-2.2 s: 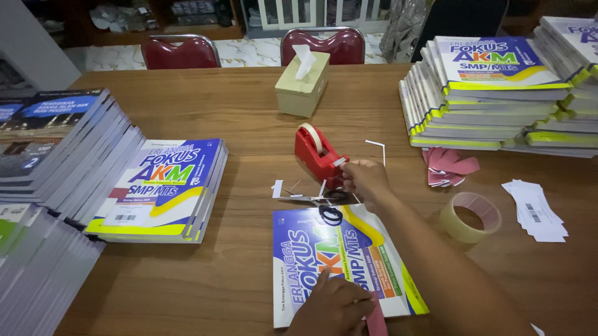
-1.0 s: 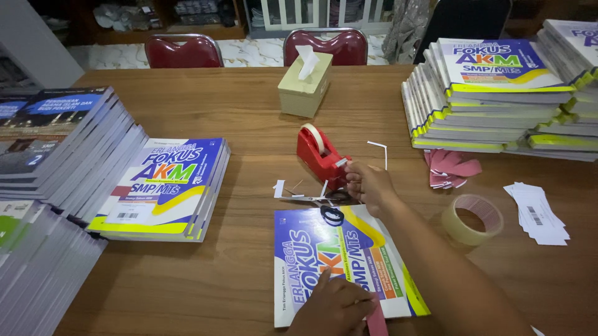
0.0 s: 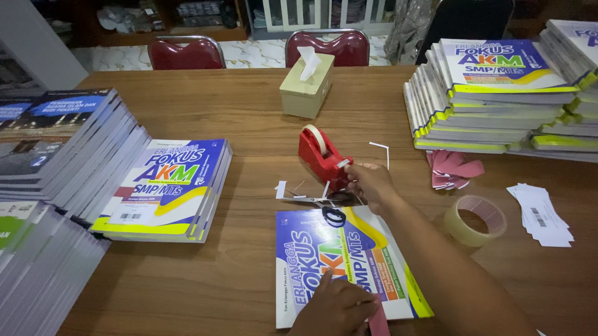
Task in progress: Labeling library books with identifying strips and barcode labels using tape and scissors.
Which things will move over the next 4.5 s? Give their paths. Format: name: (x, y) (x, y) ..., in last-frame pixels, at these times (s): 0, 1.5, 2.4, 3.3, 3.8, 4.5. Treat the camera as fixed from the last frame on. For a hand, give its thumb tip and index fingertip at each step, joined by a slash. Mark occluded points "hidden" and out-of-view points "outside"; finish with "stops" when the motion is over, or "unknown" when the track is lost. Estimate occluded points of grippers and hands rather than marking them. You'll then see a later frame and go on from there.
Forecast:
pink paper strip: (377, 319) (377, 318) (377, 321) (388, 332) stops
left hand: (367, 324)/(375, 307) (363, 323)/(374, 308) (363, 322)/(375, 307) (380, 311)/(371, 305) (373, 321)/(370, 302) (374, 320)/(371, 312)
right hand: (349, 170)/(352, 174) (348, 170)/(343, 172) (350, 175)/(347, 179) (393, 316)/(375, 301) (396, 316)/(377, 303) (386, 316)/(378, 285)

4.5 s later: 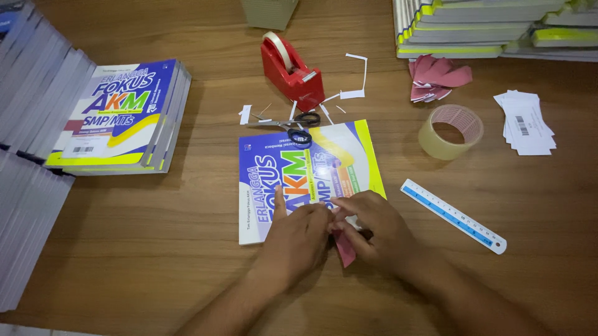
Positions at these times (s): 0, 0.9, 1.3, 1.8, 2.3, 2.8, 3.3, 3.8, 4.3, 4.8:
left hand: (329, 233)/(327, 225) (333, 241)/(338, 223) (333, 244)/(338, 223) (337, 244)/(335, 222) (338, 250)/(332, 226) (336, 250)/(330, 223) (335, 247)/(330, 226) (332, 247)/(329, 229) (335, 248)/(330, 229) (338, 250)/(330, 227)
right hand: (341, 229)/(333, 200) (366, 212)/(370, 183) (356, 219)/(364, 190) (358, 220)/(365, 198) (356, 222)/(367, 203) (357, 224)/(362, 204) (350, 227)/(363, 204) (345, 229)/(352, 207) (361, 218)/(364, 196) (358, 217)/(361, 205)

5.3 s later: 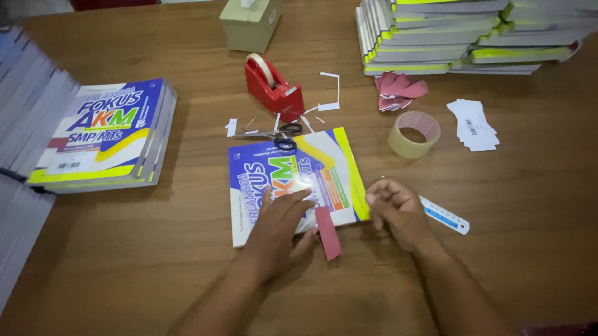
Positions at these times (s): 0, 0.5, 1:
roll of wide clear tape: (415, 134) (409, 143) (355, 175)
left hand: (316, 229)/(312, 203) (306, 237)/(299, 200) (311, 194)/(306, 169)
right hand: (371, 195)/(369, 192) (404, 163)/(410, 150) (360, 204)/(358, 185)

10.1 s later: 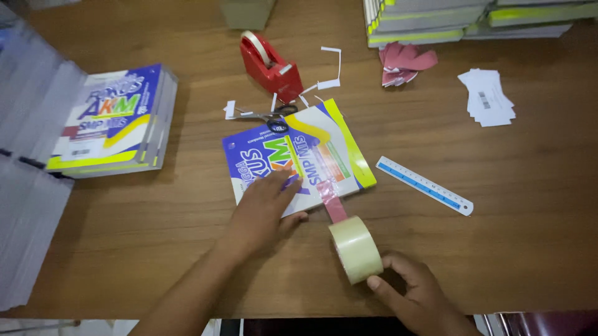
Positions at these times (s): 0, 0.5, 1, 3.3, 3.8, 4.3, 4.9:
Fokus AKM book: (297, 161) (307, 133) (318, 127) (291, 221) (293, 218) (300, 234) (315, 252)
pink paper strip: (333, 203) (323, 137) (346, 113) (303, 194) (303, 185) (305, 179) (256, 240)
roll of wide clear tape: (355, 249) (339, 188) (377, 183) hidden hidden hidden (288, 216)
left hand: (305, 217)/(299, 180) (279, 153)/(264, 143) (276, 125)/(248, 111) (287, 243)/(305, 172) (290, 224)/(309, 188) (300, 225)/(306, 176) (279, 286)/(251, 238)
right hand: (371, 285)/(367, 279) (357, 222)/(352, 220) (401, 244)/(396, 227) unknown

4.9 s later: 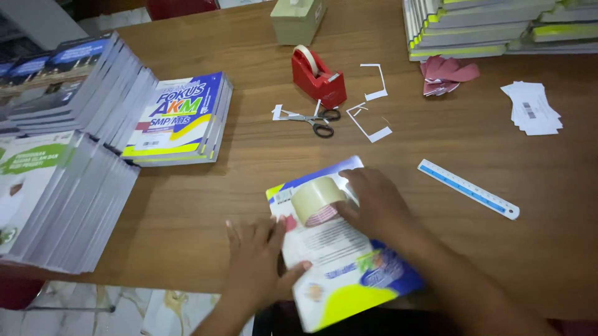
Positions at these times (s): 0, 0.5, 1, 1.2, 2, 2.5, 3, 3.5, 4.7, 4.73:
Fokus AKM book: (342, 241) (361, 225) (354, 213) stops
pink paper strip: (288, 223) (329, 259) (326, 250) stops
roll of wide clear tape: (319, 202) (333, 210) (331, 202) (328, 204) (331, 202) (327, 202) (326, 198) (330, 198) (335, 192) (334, 191)
black-handled scissors: (310, 119) (310, 119) (310, 119) (310, 119) (329, 129) (343, 128) (342, 149) (342, 151) (437, 273) (436, 278)
left hand: (309, 266)/(283, 221) (358, 319)/(327, 272) (326, 231)/(323, 172) (317, 237)/(326, 187) (316, 220)/(323, 165) (301, 214)/(324, 149) (307, 216)/(314, 135) (310, 215)/(314, 134) (343, 219)/(346, 172) (343, 214)/(345, 171)
right hand: (339, 207)/(342, 175) (346, 201)/(352, 192) (353, 197)/(349, 178) (351, 168)/(352, 154) (340, 136)/(344, 132) (347, 151)/(360, 120) (354, 163)/(358, 130) (356, 161)/(358, 129) (456, 290)/(443, 262) (457, 301)/(445, 264)

